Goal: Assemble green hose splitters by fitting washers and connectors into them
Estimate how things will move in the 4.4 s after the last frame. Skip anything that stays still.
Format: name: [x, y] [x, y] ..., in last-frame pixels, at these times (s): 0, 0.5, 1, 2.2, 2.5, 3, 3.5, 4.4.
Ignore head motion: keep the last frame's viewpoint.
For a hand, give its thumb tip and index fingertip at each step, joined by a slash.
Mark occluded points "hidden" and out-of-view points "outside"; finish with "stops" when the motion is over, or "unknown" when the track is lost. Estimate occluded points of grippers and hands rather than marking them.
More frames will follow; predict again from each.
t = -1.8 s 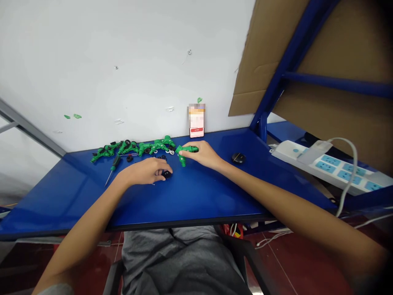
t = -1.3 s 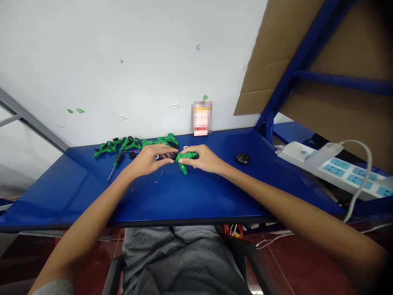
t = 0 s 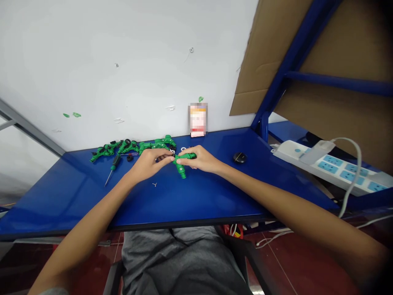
green hose splitter: [182, 161] [183, 161] [182, 163] [184, 153] [185, 150] [189, 146] [186, 150] [186, 151]
black connector collar: [173, 156] [173, 158] [173, 162] [180, 152] [181, 149] [184, 145] [180, 148] [181, 150]
white ring washer: hidden hidden hidden [168, 150] [168, 150] [170, 148] [173, 146] [180, 151]
left hand: [173, 159]/[175, 155] [174, 164]/[176, 154] [176, 169]/[175, 161] [154, 157]/[158, 156] [154, 160]/[157, 160] [173, 154]/[175, 152] [175, 146]/[176, 142] [183, 155]/[180, 152]
right hand: [175, 162]/[177, 163] [176, 161]/[177, 163] [177, 166]/[176, 166] [181, 158]/[178, 155] [183, 154]/[181, 150] [185, 150]/[184, 146] [183, 153]/[181, 150] [181, 155]/[180, 153]

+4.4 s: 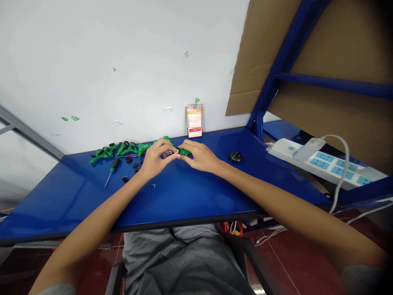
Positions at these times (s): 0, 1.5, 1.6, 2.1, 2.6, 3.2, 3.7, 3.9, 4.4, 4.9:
green hose splitter: [183, 152] [186, 149] [187, 148] stops
black connector collar: [178, 151] hidden hidden hidden [181, 144] [182, 143] [185, 143] [180, 146] stops
left hand: [180, 155]/[177, 153] [177, 161]/[185, 148] [177, 160]/[185, 147] [177, 161]/[185, 145] [174, 160]/[182, 144] [179, 160]/[183, 141] [175, 160]/[184, 144] [173, 158]/[181, 145] [179, 159]/[182, 142] [172, 157]/[179, 144]
right hand: [178, 156]/[177, 153] [182, 153]/[180, 150] [181, 151]/[180, 149] [181, 151]/[181, 149] [180, 150]/[179, 146] [184, 147]/[182, 144] [183, 149]/[183, 146] [181, 149]/[178, 146] stops

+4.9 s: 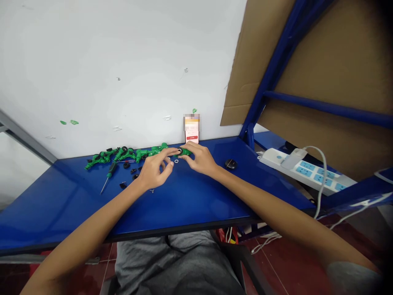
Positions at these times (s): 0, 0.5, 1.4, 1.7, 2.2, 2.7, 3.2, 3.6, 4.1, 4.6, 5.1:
left hand: [172, 163]/[178, 151] [176, 169]/[183, 152] [178, 166]/[182, 143] [178, 166]/[181, 146] [177, 166]/[180, 146] [169, 160]/[175, 151] [171, 162]/[178, 156] [174, 163]/[181, 151] [173, 164]/[180, 153] [171, 164]/[181, 156] [166, 156]/[173, 150]
right hand: [181, 155]/[178, 151] [183, 154]/[179, 151] [184, 148]/[181, 144] [184, 149]/[181, 144] [184, 150]/[180, 146] [181, 154]/[176, 151] [179, 157]/[174, 154] [180, 155]/[177, 151] [180, 157]/[177, 153] stops

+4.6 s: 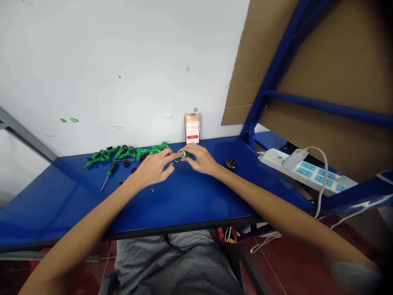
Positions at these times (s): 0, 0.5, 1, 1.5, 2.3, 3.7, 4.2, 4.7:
green hose splitter: [186, 155] [182, 154] [179, 160] stops
black connector collar: [182, 154] [180, 154] [179, 161] stops
white ring washer: [182, 154] [180, 154] [179, 161] stops
left hand: [171, 163]/[182, 156] [167, 155]/[173, 149] [158, 154]/[161, 155] [146, 166]/[153, 161] [147, 168]/[150, 166] stops
right hand: [181, 157]/[178, 154] [180, 158]/[177, 154] [181, 161]/[173, 161] [181, 161]/[175, 158] stops

